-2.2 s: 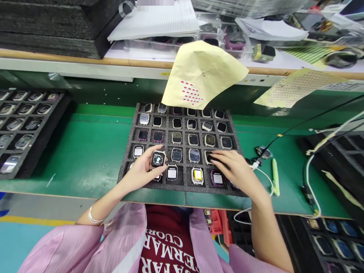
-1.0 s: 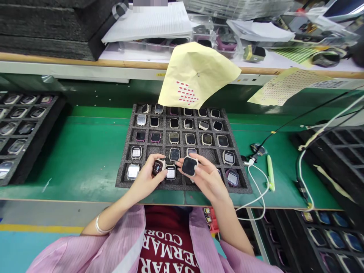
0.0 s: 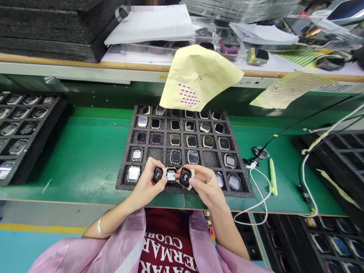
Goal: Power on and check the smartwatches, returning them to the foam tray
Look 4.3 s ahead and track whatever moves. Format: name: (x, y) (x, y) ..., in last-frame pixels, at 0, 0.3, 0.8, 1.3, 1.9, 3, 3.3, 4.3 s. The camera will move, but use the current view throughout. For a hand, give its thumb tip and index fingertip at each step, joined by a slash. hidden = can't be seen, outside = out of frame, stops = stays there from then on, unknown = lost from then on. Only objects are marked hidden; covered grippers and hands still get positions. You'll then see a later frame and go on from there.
right hand: (189, 180)/(186, 166) (189, 180)/(186, 165) (186, 178)/(182, 164) (188, 182)/(182, 168) (190, 172)/(184, 157) (191, 178)/(187, 157) (189, 183)/(186, 168) (187, 185)/(182, 169)

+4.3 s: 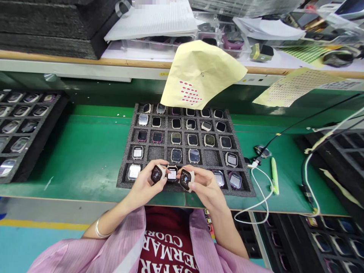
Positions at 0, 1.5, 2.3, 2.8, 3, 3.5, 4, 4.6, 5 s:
silver square smartwatch: (157, 174) (159, 172) (165, 171) (160, 173) (159, 174) (159, 177) (158, 175) stops
right hand: (187, 183)/(183, 168) (188, 176)/(183, 161) (187, 171)/(185, 156) (187, 175)/(183, 157) (186, 181)/(181, 165) (189, 190)/(185, 174) (188, 183)/(185, 169) (187, 182)/(184, 166) (186, 180)/(184, 165)

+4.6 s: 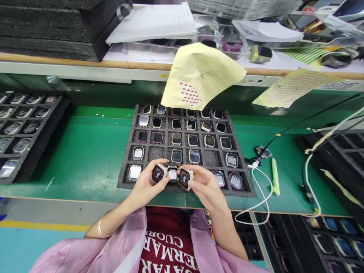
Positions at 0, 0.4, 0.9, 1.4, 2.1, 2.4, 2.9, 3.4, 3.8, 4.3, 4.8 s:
silver square smartwatch: (184, 178) (185, 177) (185, 179) (185, 173) (185, 175) (185, 177) (205, 170) (211, 158) stops
silver square smartwatch: (195, 156) (195, 156) (195, 156) (195, 156) (195, 156) (195, 156) (195, 156) (195, 156) (190, 156) (180, 166) (182, 174)
left hand: (169, 175)/(168, 161) (166, 174)/(166, 161) (166, 177)/(166, 162) (161, 172)/(165, 158) (163, 176)/(167, 159) (165, 173)/(168, 160) (169, 171)/(170, 160) (169, 175)/(166, 155) (169, 172)/(166, 154) (167, 170)/(164, 154) (168, 174)/(167, 157)
right hand: (187, 182)/(184, 166) (186, 180)/(185, 166) (187, 181)/(185, 168) (190, 173)/(184, 157) (185, 174)/(183, 159) (192, 172)/(184, 160) (201, 176)/(201, 154) (201, 158)/(198, 155) (189, 156)/(189, 156) (187, 167)/(180, 151) (187, 177)/(180, 161)

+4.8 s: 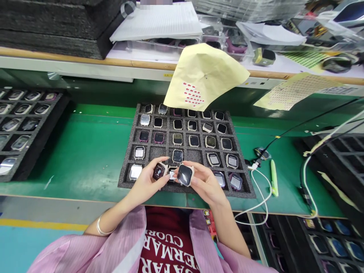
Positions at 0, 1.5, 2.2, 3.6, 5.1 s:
left hand: (170, 174)/(169, 157) (168, 174)/(168, 158) (167, 172)/(164, 154) (168, 178)/(168, 165) (169, 177)/(166, 170)
right hand: (189, 178)/(181, 162) (184, 177)/(181, 161) (188, 173)/(183, 157) (186, 177)/(182, 159) (186, 181)/(185, 169)

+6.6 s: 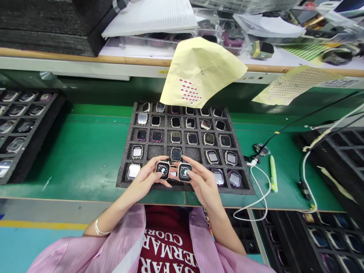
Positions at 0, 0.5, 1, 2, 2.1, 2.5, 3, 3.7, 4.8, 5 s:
silver square smartwatch: (163, 171) (163, 171) (155, 166) (161, 150) (162, 149) (164, 144) stops
silver square smartwatch: (185, 172) (184, 173) (194, 157) hidden hidden hidden hidden hidden hidden hidden
silver square smartwatch: (176, 154) (176, 154) (176, 154) (186, 152) (195, 145) (180, 141) (181, 142) (182, 142) (182, 145) (181, 146)
left hand: (163, 172)/(168, 157) (166, 173)/(169, 157) (161, 170)/(160, 153) unknown
right hand: (187, 170)/(182, 156) (182, 173)/(182, 157) (191, 159)/(190, 147) (186, 151)/(182, 144) (201, 144)/(189, 138) (186, 138)/(177, 132) (185, 143)/(179, 133) (185, 143)/(180, 132) (185, 144)/(179, 135) (184, 145)/(178, 135)

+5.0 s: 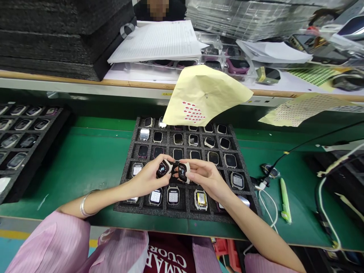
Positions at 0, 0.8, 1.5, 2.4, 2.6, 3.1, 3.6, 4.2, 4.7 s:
silver square smartwatch: (163, 168) (164, 167) (165, 167) (161, 170) (159, 170) (154, 174) stops
silver square smartwatch: (183, 172) (185, 168) (186, 171) (179, 174) (178, 174) (178, 178) stops
purple square smartwatch: (143, 151) (143, 151) (143, 151) (143, 151) (143, 151) (143, 151) (140, 156) (131, 168) (146, 155)
purple square smartwatch: (159, 152) (159, 152) (159, 152) (159, 152) (159, 152) (159, 152) (158, 157) (153, 165) (164, 161)
black foam compartment tray: (186, 164) (186, 164) (186, 164) (186, 164) (186, 164) (186, 164) (186, 164) (178, 183) (177, 180)
left hand: (171, 173)/(174, 162) (165, 170)/(170, 156) (164, 171)/(172, 157) (168, 167)/(170, 161) (167, 172)/(168, 161) (161, 179)/(158, 162) (146, 156)/(145, 152) (137, 169)/(136, 166) (151, 156)/(155, 149)
right hand: (186, 173)/(180, 160) (188, 168)/(181, 155) (186, 171)/(181, 155) (177, 181)/(172, 163) (176, 179)/(169, 164) (156, 154)/(156, 150) (156, 162)/(160, 161) (147, 174)/(151, 169) (165, 159)/(158, 152)

